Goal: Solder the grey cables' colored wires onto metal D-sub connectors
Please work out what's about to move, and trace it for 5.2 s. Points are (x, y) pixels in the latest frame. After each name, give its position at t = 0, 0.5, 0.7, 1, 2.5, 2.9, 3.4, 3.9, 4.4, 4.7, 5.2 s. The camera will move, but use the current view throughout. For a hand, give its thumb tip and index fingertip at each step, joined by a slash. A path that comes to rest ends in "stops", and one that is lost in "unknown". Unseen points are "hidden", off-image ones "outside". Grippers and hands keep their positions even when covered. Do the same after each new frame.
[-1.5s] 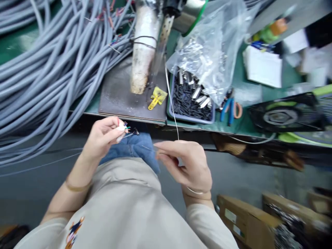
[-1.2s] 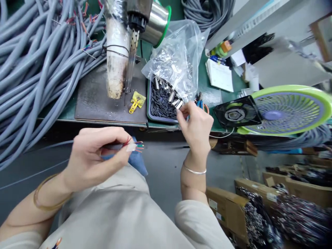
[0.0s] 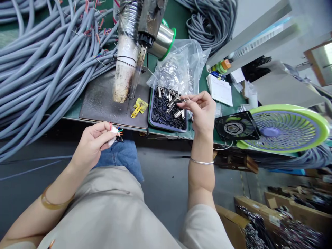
grey cable with colored wire ends: (108, 133) (108, 132) (107, 134) (116, 145) (112, 134) (112, 133) (112, 123) (113, 118) (112, 116) (113, 119) (112, 121)
metal D-sub connector: (179, 101) (152, 134) (135, 132) (133, 144) (144, 123) (138, 131) (130, 117) (131, 114) (131, 112) (130, 115) (129, 114)
strand of solder wire: (157, 81) (148, 98) (143, 101) (143, 103) (143, 97) (143, 100) (142, 94) (141, 90) stops
left hand: (120, 133)/(113, 136) (122, 129)/(115, 132) (122, 131)/(117, 132) (130, 147)/(126, 150) (127, 136)/(122, 137) (127, 136)/(121, 137) (128, 121)/(121, 126) (128, 117)/(123, 121) (127, 116)/(123, 119) (127, 118)/(121, 122) (127, 117)/(124, 121)
right hand: (184, 100)/(191, 103) (156, 128)/(164, 133) (143, 129)/(148, 133) (132, 142)/(139, 144) (147, 126)/(150, 127) (145, 131)/(147, 133) (136, 126)/(137, 128) (137, 121)/(138, 123) (136, 119)/(136, 120) (134, 123)/(135, 125) (135, 121)/(137, 124)

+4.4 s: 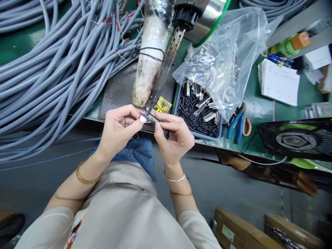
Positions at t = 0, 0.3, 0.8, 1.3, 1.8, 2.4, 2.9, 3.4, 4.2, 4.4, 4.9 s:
grey cable with colored wire ends: (130, 121) (130, 124) (129, 126) (130, 124) (130, 124) (129, 127) (130, 124) (131, 128) (129, 126) (129, 123) (130, 123)
left hand: (146, 121)/(141, 124) (146, 123)/(139, 128) (146, 122)/(142, 127) (147, 120)/(143, 125) (145, 122)/(140, 126) (144, 124)/(142, 127) (144, 119)/(144, 124) (147, 128)/(142, 130) (144, 125)/(140, 128) (144, 121)/(140, 125) (145, 118)/(143, 123)

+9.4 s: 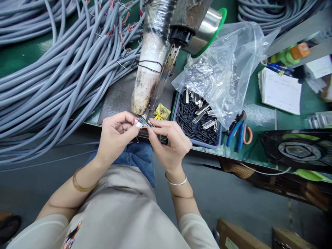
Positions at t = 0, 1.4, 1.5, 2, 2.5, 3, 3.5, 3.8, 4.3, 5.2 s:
grey cable with colored wire ends: (127, 129) (124, 146) (121, 146) (121, 151) (120, 146) (127, 134) (126, 132) (127, 135) (128, 134) (125, 149)
metal D-sub connector: (146, 121) (145, 135) (144, 135) (140, 138) (138, 133) (145, 122) (145, 122) (145, 123) (146, 120) (152, 145)
strand of solder wire: (163, 93) (164, 99) (166, 102) (164, 108) (163, 102) (165, 96) (164, 95) (166, 95) (165, 93) (165, 105)
left hand: (141, 125)/(138, 128) (143, 143)/(145, 138) (140, 141)/(141, 138) (139, 149)/(140, 147) (138, 142)/(135, 142) (139, 130)/(141, 130) (139, 128)/(141, 128) (138, 129)/(145, 130) (138, 125)/(145, 128) (143, 154)/(142, 147)
right hand: (148, 128)/(149, 133) (154, 139)/(154, 142) (164, 143)/(162, 142) (143, 148)/(141, 150) (153, 142)/(152, 144) (151, 134)/(150, 139) (150, 133)/(148, 138) (150, 133)/(148, 139) (149, 129)/(148, 132) (153, 142)/(156, 146)

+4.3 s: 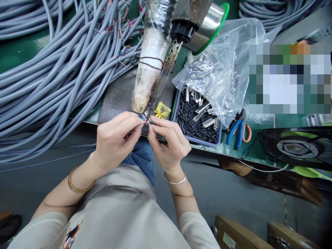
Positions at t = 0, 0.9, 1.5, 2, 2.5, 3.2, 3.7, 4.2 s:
grey cable with colored wire ends: (128, 133) (126, 148) (123, 148) (124, 145) (127, 136) (127, 133) (128, 126) (127, 124)
metal D-sub connector: (147, 119) (153, 144) (143, 142) (145, 139) (144, 127) (147, 126) (147, 119) (148, 118)
strand of solder wire: (166, 91) (165, 103) (165, 109) (166, 109) (170, 99) (168, 96) (167, 93) (165, 92)
left hand: (139, 123)/(146, 127) (144, 152)/(143, 146) (140, 152)/(139, 148) (143, 148)/(138, 144) (144, 136)/(136, 135) (145, 134)/(136, 133) (144, 125)/(136, 125) (143, 123)/(136, 124)
right hand: (150, 128)/(149, 131) (154, 141)/(157, 145) (149, 148)/(146, 144) (157, 146)/(154, 146) (151, 139)/(151, 142) (159, 135)/(160, 136) (152, 130)/(153, 135) (151, 128)/(152, 132)

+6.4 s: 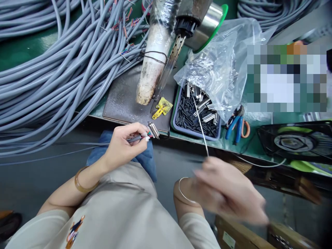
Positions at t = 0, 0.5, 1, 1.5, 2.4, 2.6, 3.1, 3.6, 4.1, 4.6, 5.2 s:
grey cable with colored wire ends: (133, 140) (131, 148) (132, 146) (132, 139) (133, 149) (131, 153) (130, 147) (134, 150) (135, 145) (130, 141) (131, 143)
metal D-sub connector: (154, 130) (151, 137) (152, 136) (163, 130) (160, 139) (159, 138) (155, 130) (161, 140) (160, 137) (151, 125) (152, 125)
strand of solder wire: (174, 100) (178, 113) (173, 103) (175, 104) (171, 106) (171, 108) (168, 107) (194, 124) (185, 85) (171, 97) (170, 101)
black heat-shrink sleeve: hidden hidden hidden hidden hidden hidden hidden hidden (193, 110) (157, 135) (152, 135)
left hand: (147, 140)/(146, 141) (145, 149)/(144, 151) (147, 146)/(145, 147) (145, 142)/(148, 136) (148, 144)/(145, 151) (147, 140)/(142, 152) (144, 140)/(138, 148) (143, 149)/(151, 145) (153, 144)/(149, 146) (144, 136)/(144, 134) (144, 138)/(146, 136)

